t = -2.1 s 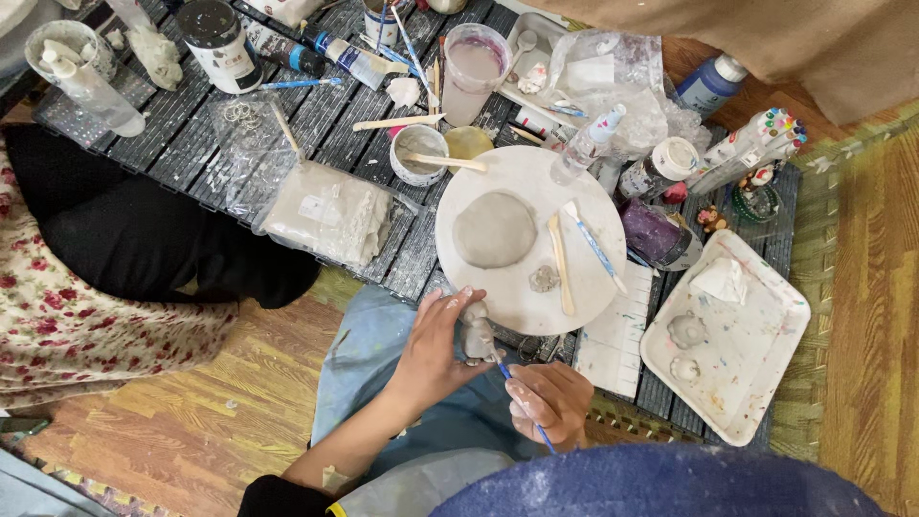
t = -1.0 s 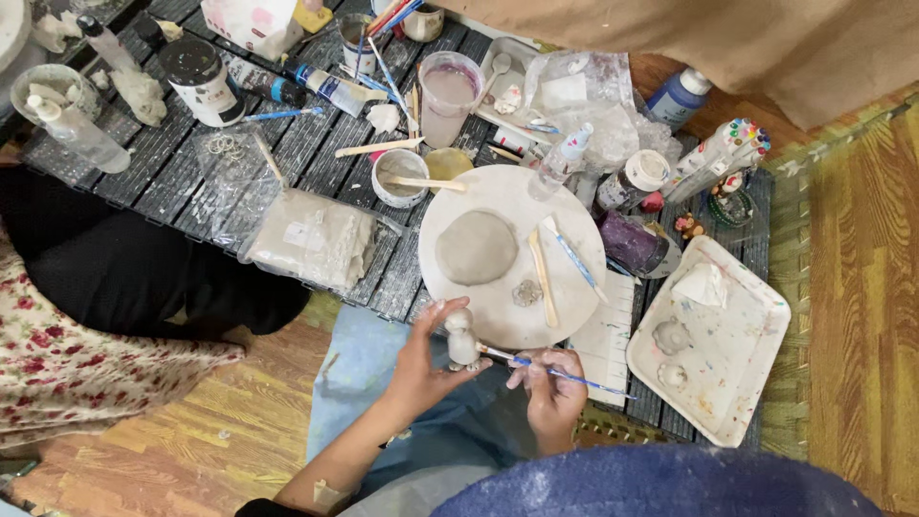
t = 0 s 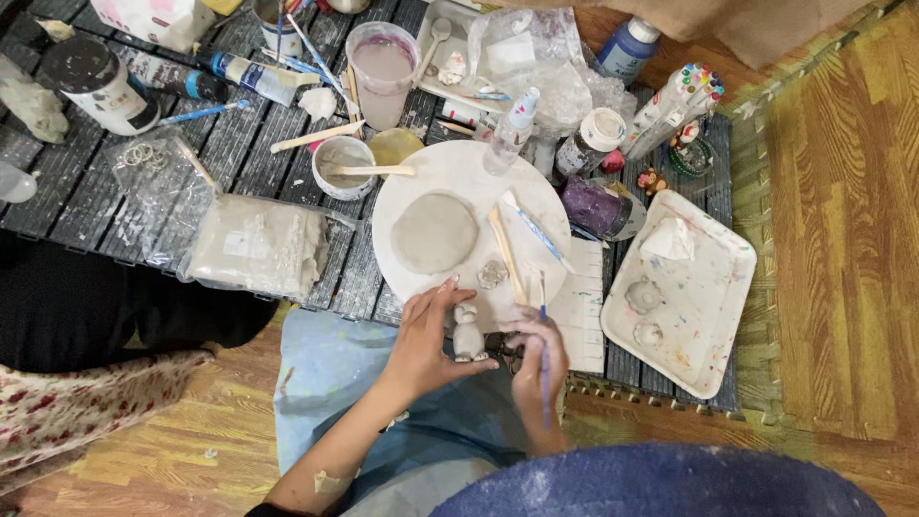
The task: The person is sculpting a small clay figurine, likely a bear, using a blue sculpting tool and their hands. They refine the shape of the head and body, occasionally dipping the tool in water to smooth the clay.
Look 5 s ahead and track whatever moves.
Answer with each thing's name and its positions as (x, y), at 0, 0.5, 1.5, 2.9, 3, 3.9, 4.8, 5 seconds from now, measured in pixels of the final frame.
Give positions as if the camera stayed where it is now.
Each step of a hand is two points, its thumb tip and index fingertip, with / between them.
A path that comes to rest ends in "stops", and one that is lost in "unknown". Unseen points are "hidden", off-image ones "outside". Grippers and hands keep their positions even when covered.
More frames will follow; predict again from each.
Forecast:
small gray clay figurine: (467, 335) (469, 324) (458, 280) (460, 282) (461, 280) (451, 301) (461, 315) (465, 316)
thin blue paintbrush: (544, 352) (517, 358) (502, 300) (502, 301) (503, 301) (556, 313) (556, 307) (550, 321)
left hand: (492, 365)/(452, 274) (479, 348)/(454, 282) (431, 270)/(446, 255) (461, 302)/(450, 251) (468, 308)/(436, 241) (464, 335)/(440, 260) (470, 350)/(461, 276) (471, 350)/(464, 277)
right hand: (534, 335)/(524, 324) (474, 345)/(503, 333) (454, 298)/(488, 286) (458, 299)/(490, 290) (459, 299)/(492, 289) (562, 306)/(539, 296) (558, 294)/(535, 305) (552, 309)/(531, 321)

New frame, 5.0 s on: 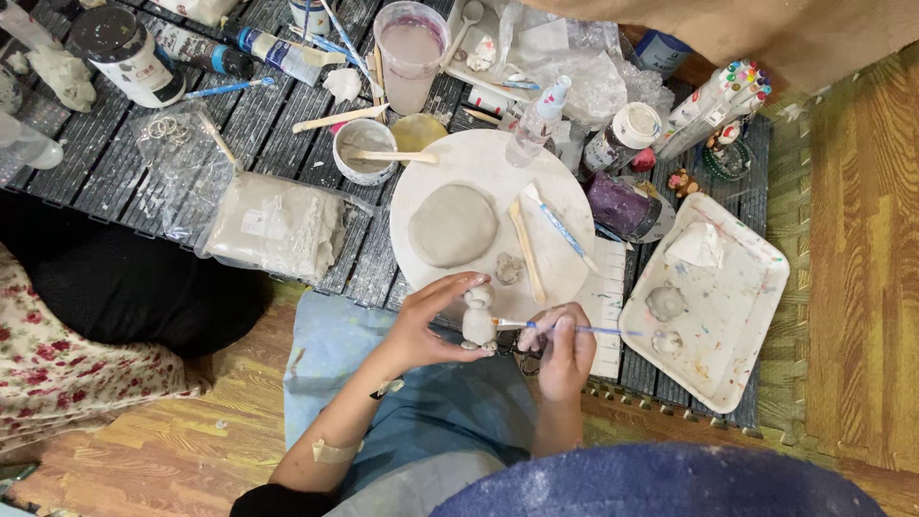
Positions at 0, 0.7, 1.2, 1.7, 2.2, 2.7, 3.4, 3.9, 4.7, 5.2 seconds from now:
small gray clay figurine: (478, 317) (483, 319) (486, 316) (485, 315) (485, 312) (488, 312) (491, 313) (499, 315) (502, 313) (490, 314)
thin blue paintbrush: (566, 327) (592, 343) (575, 363) (572, 364) (539, 362) (575, 369) (559, 372) (564, 372) (572, 380) (582, 362)
left hand: (482, 352)/(479, 277) (483, 352)/(482, 279) (489, 346)/(485, 280) (490, 343)/(484, 279) (487, 343)/(486, 279) (491, 344)/(487, 280) (495, 342)/(490, 281) (507, 343)/(497, 281) (512, 341)/(499, 279) (495, 343)/(488, 281)
right hand: (568, 315)/(546, 326) (571, 327)/(552, 327) (546, 332)/(530, 338) (541, 339)/(525, 342) (513, 337)/(502, 341) (544, 340)/(526, 343) (528, 343)/(517, 344) (538, 341)/(528, 338) (546, 349)/(531, 347) (566, 345)/(544, 345)

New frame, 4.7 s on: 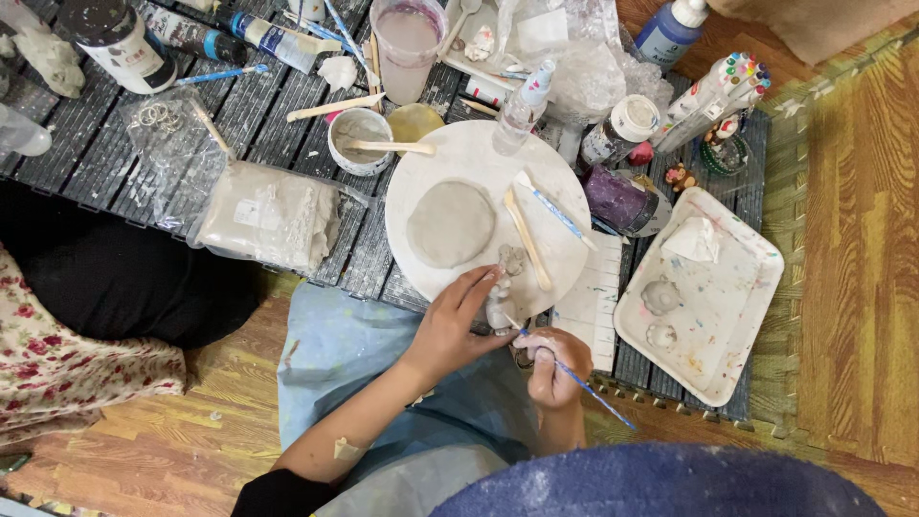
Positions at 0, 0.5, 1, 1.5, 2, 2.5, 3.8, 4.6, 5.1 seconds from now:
small gray clay figurine: (500, 304) (487, 306) (477, 303) (476, 305) (475, 307) (467, 305) (442, 310) (440, 304) (448, 309)
thin blue paintbrush: (569, 372) (580, 354) (574, 333) (566, 337) (562, 336) (585, 339) (493, 383) (543, 363) (570, 344)
left hand: (509, 332)/(496, 271) (492, 335)/(485, 272) (481, 336)/(478, 271) (477, 334)/(482, 271) (475, 336)/(479, 270) (467, 335)/(469, 269) (406, 333)/(468, 277) (400, 313)/(471, 278) (418, 321)/(479, 285)
right hand: (543, 341)/(528, 339) (563, 337)/(541, 337) (568, 321)/(547, 318) (550, 316)/(532, 316) (543, 315)/(527, 317) (567, 327)/(563, 321) (470, 349)/(483, 353) (508, 333)/(512, 334) (535, 312)/(534, 308)

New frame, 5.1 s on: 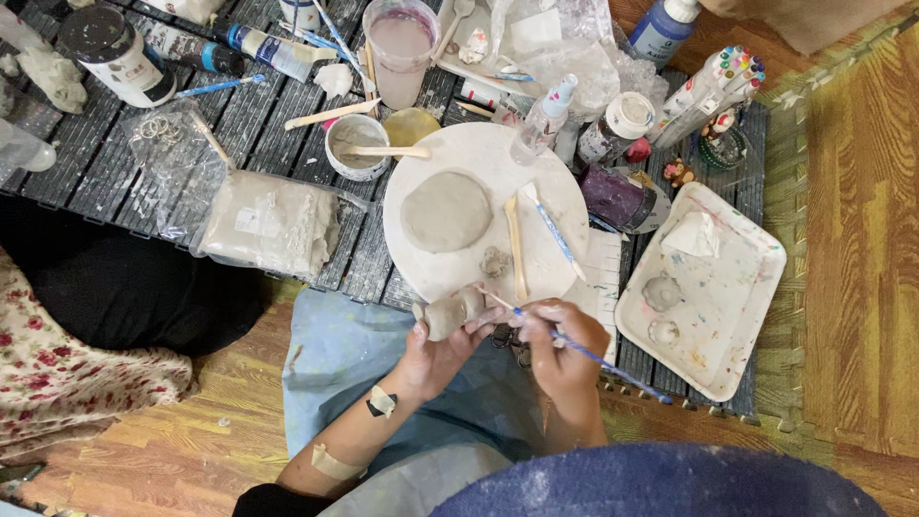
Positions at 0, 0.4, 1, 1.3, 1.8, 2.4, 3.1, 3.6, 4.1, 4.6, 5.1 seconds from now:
small gray clay figurine: (449, 312) (396, 291) (332, 299) (323, 299) (325, 300) (327, 301) (329, 300) (330, 300) (337, 309) (375, 312) (387, 315)
thin blue paintbrush: (572, 345) (563, 298) (401, 127) (394, 121) (412, 66) (473, 7) (383, 105) (382, 113) (462, 197) (469, 319) (515, 295)
left hand: (419, 324)/(480, 288) (359, 306)/(423, 261) (312, 340)/(347, 258) (300, 341)/(342, 261) (290, 335)/(343, 260) (294, 338)/(349, 262) (296, 338)/(351, 264) (300, 336)/(352, 264) (287, 329)/(373, 274) (326, 323)/(411, 281) (343, 324)/(421, 286)
right hand: (536, 313)/(535, 309) (556, 282)/(553, 281) (385, 132)/(397, 125) (381, 127)/(389, 119) (403, 60)/(408, 63) outside (379, 108)/(376, 107) (370, 113)/(384, 113) (473, 173)/(475, 167) (446, 312)/(458, 308) (493, 284)/(505, 280)

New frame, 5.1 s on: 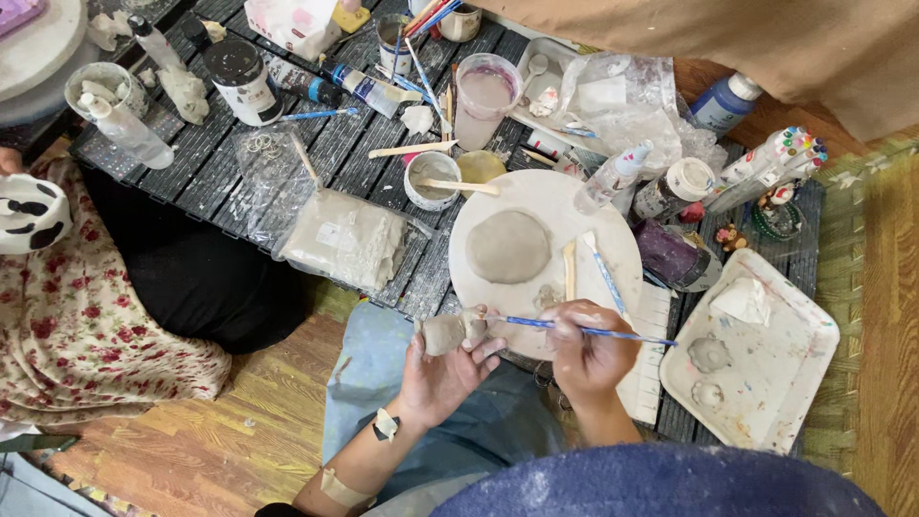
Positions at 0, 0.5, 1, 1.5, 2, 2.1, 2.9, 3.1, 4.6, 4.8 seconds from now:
thin blue paintbrush: (577, 329) (564, 372) (565, 374) (522, 394) (550, 383) (547, 374) (557, 361) (561, 359) (580, 363) (565, 376)
left hand: (411, 334)/(482, 312) (456, 393)/(471, 307) (433, 375)/(468, 306) (407, 342)/(468, 300) (401, 319)/(469, 316) (405, 324)/(477, 305) (419, 329)/(485, 309) (420, 328)/(483, 309) (417, 321)/(495, 314) (419, 331)/(485, 319)
right hand: (557, 316)/(570, 313) (566, 359)/(574, 360) (575, 372)/(586, 367) (525, 398)/(530, 388) (542, 374)/(543, 367) (537, 366)/(539, 362) (527, 346)/(529, 339) (534, 346)/(534, 343) (564, 348)/(560, 352) (550, 363)/(548, 365)

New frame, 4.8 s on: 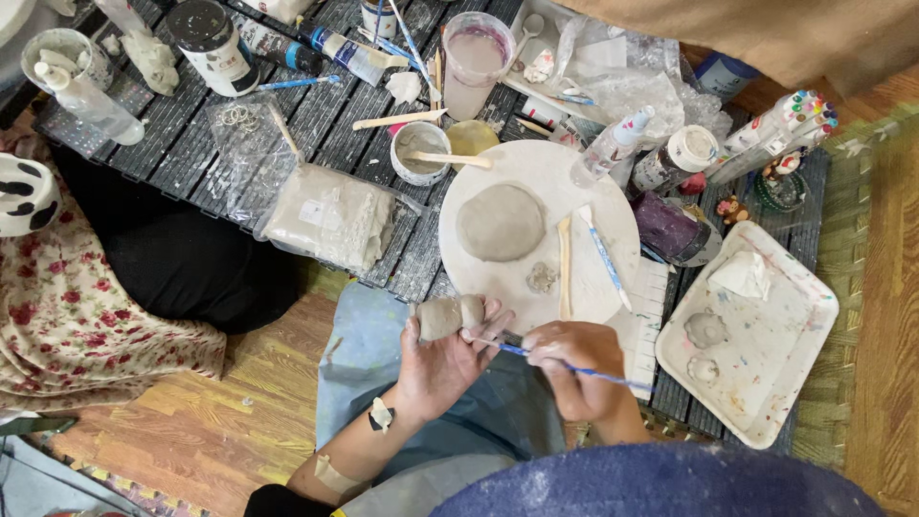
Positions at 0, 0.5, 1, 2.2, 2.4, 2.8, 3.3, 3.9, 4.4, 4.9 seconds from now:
small gray clay figurine: (448, 316) (452, 315) (454, 314) (462, 323) (464, 325) (461, 317) (456, 312) (463, 319) (462, 319) (493, 349)
thin blue paintbrush: (560, 365) (547, 370) (568, 336) (551, 306) (544, 299) (593, 321) (565, 366) (588, 345) (582, 342) (546, 349)
left hand: (407, 319)/(477, 303) (413, 314)/(485, 298) (418, 316)/(485, 299) (430, 327)/(491, 304) (435, 330)/(501, 308) (422, 311)/(494, 303) (416, 306)/(494, 301) (426, 316)/(499, 305) (429, 322)/(492, 312) (495, 381)/(484, 318)
right hand: (545, 352)/(543, 353) (522, 355)/(524, 350) (548, 323)/(540, 326) (533, 301)/(525, 307) (531, 293)/(527, 296) (566, 308)/(560, 311) (527, 344)/(539, 339) (556, 324)/(556, 326) (577, 326)/(566, 322) (551, 356)/(523, 332)

